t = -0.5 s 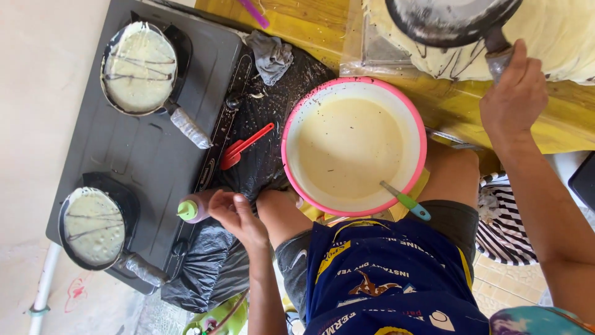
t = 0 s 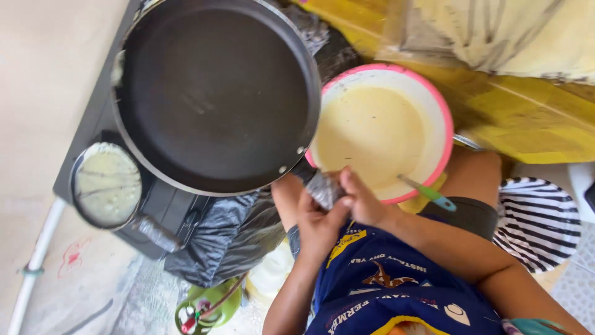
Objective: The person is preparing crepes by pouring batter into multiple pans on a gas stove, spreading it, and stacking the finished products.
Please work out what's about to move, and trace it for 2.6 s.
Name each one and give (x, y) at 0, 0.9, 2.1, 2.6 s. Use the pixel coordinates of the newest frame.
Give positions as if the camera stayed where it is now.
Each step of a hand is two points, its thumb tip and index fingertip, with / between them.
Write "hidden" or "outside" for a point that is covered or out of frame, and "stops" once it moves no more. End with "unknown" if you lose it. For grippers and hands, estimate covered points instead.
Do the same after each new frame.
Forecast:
black frying pan with wrapped handle: (218, 95) (291, 156) (132, 168) (250, 143)
chocolate squeeze bottle with green cap: (267, 173) (344, 182) (275, 156) hidden
left hand: (358, 197)/(333, 174) (299, 235)/(294, 240) (236, 254)/(233, 257) (283, 248)/(281, 257)
right hand: (344, 165)/(320, 192) (334, 194)/(355, 150) (276, 181)/(275, 138) (350, 182)/(344, 170)

